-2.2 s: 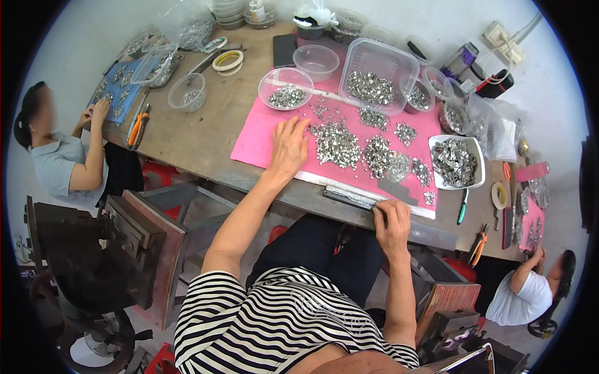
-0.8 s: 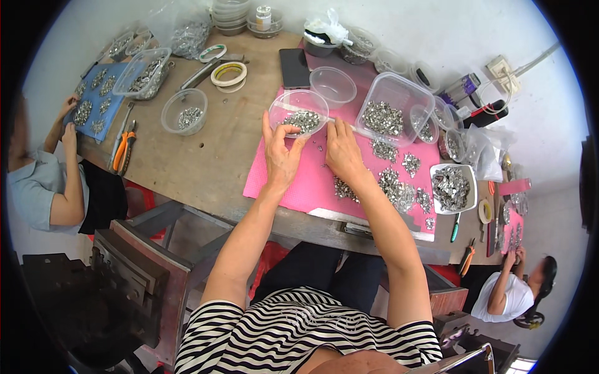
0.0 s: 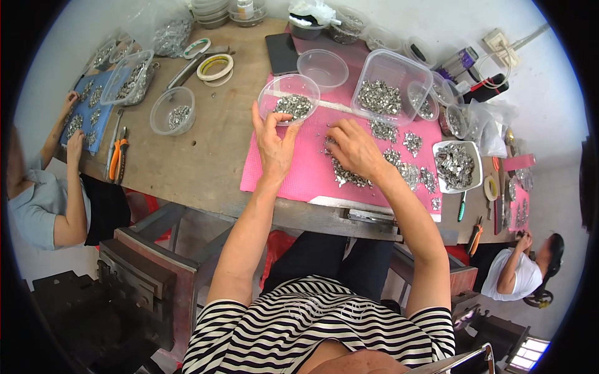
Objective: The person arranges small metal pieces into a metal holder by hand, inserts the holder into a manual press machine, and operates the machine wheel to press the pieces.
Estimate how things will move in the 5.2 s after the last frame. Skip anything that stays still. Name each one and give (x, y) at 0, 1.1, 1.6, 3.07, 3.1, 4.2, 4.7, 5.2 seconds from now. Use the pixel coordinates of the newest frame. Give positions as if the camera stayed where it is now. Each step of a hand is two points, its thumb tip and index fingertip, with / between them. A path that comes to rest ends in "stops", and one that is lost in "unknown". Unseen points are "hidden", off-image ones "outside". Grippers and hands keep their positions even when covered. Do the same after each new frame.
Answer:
left hand: (299, 123)/(288, 117) (337, 147)/(339, 126) (333, 139)/(336, 121) (350, 184)/(357, 177) (349, 184)/(356, 177) (341, 191)/(341, 186) (342, 191)/(342, 189) (362, 206)/(362, 203)
right hand: (331, 146)/(332, 137) (354, 138)/(348, 129) (348, 133)/(345, 120) (379, 191)/(379, 187) (378, 191)/(379, 187) (380, 208)/(382, 205) (371, 188)/(377, 189) (379, 216)/(382, 213)

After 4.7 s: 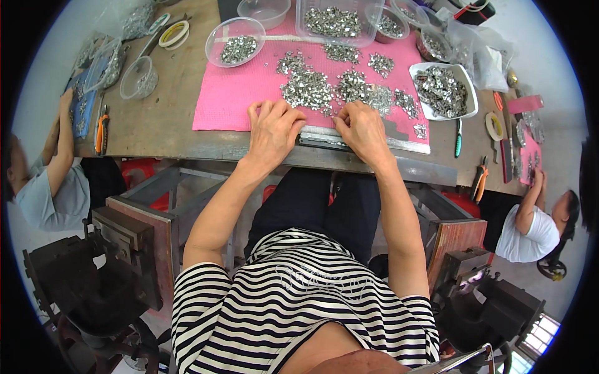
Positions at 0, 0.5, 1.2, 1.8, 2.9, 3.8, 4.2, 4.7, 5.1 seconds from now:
left hand: (302, 121)/(300, 119) (322, 133)/(322, 130) (332, 143)/(330, 140) (330, 142)/(329, 139) (319, 113)/(314, 111) (314, 120)/(313, 117) (318, 121)/(318, 116) (340, 142)/(339, 138) (341, 145)/(341, 142)
right hand: (338, 117)/(345, 117) (347, 145)/(350, 141) (346, 149)/(348, 143) (336, 111)/(338, 107) (334, 117)/(337, 113) (354, 146)/(355, 143) (331, 111)/(332, 105) (355, 124)/(358, 122) (356, 127)/(356, 122)

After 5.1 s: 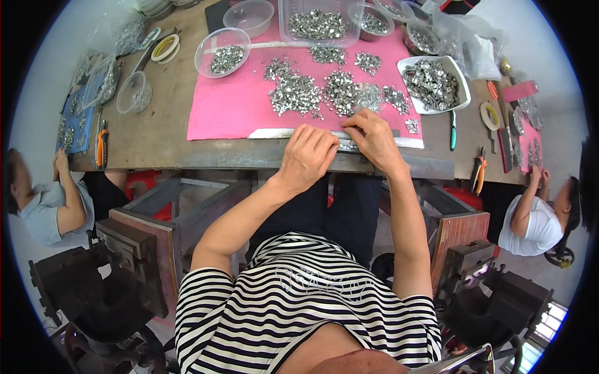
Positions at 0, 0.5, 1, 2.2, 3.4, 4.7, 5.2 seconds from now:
long hinged metal holder: (344, 146) (344, 146) (344, 146) (347, 146) (376, 171) (471, 272) (470, 274)
black press handwheel: hidden hidden hidden hidden (483, 362) (479, 367) (473, 373)
left hand: (333, 146)/(332, 143) (317, 119)/(311, 114) (319, 123)/(316, 119) (339, 145)/(339, 141) (335, 159)/(338, 142) (445, 282)/(472, 261) unknown
right hand: (347, 127)/(347, 122) (348, 127)/(349, 123) (362, 123)/(365, 120) (356, 149)/(357, 140) (379, 194)/(394, 172) outside outside

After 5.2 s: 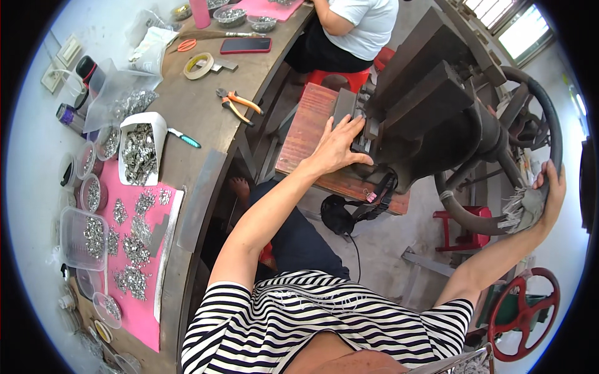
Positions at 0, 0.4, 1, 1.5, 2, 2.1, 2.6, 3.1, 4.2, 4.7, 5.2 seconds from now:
long hinged metal holder: (360, 138) (366, 135) (360, 133) (366, 134) (245, 191) (224, 210) (192, 255) (186, 259) (176, 253) (179, 244) (176, 274)
black press handwheel: (505, 154) (504, 151) (505, 153) (503, 147) (486, 176) stops
right hand: (549, 160)/(546, 164) (534, 177)/(534, 180) (541, 170)/(553, 166) (556, 164)/(560, 154) outside outside unknown

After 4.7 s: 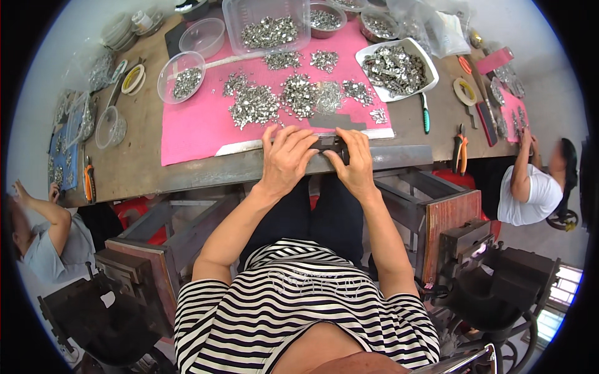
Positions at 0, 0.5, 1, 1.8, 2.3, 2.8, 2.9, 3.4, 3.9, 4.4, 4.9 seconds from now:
long hinged metal holder: (324, 143) (280, 149) (297, 146) (318, 147) (318, 147) (318, 147) (318, 147) (318, 147) (321, 147) (306, 147) (301, 145)
left hand: (313, 151)/(314, 137) (242, 170)/(253, 165) (296, 157)/(287, 133) (361, 107)/(363, 103) (361, 107)/(361, 103) (358, 104)/(358, 103) (359, 105)/(358, 104) (358, 106)/(357, 103) (316, 140)/(314, 137) (295, 132)/(303, 121) (297, 144)/(277, 118)
right hand: (328, 153)/(338, 129) (328, 151)/(337, 133) (332, 141)/(330, 135) (377, 124)/(379, 123) (382, 127)/(382, 125) (379, 126)/(381, 125) (381, 125)/(381, 123) (380, 131)/(382, 127) (354, 137)/(358, 134) (334, 142)/(333, 137) (329, 140)/(332, 135)

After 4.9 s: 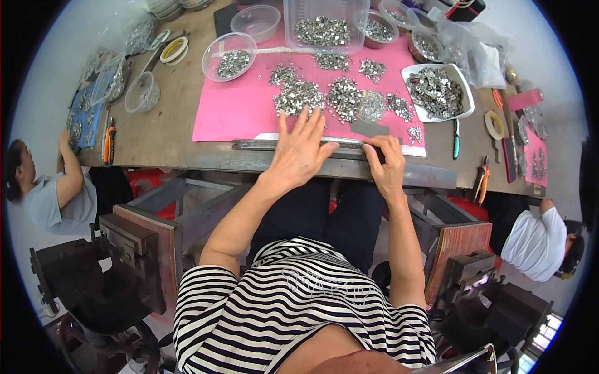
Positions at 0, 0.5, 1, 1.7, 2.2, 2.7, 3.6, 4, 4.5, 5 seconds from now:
long hinged metal holder: (337, 147) (315, 149) stops
left hand: (334, 145)/(319, 116) (290, 120)/(288, 116) (280, 122)/(276, 120) (285, 120)/(281, 118) (328, 142)/(327, 140) (334, 149)/(333, 143) (316, 122)/(315, 119) (316, 123)/(311, 120) stops
right hand: (365, 147)/(369, 143) (341, 122)/(339, 119) (334, 123)/(330, 118) (338, 123)/(335, 119) (347, 145)/(346, 141) (344, 137)/(344, 133) (332, 123)/(333, 120) (354, 147)/(355, 141) (345, 135)/(342, 131) (330, 126)/(327, 122)

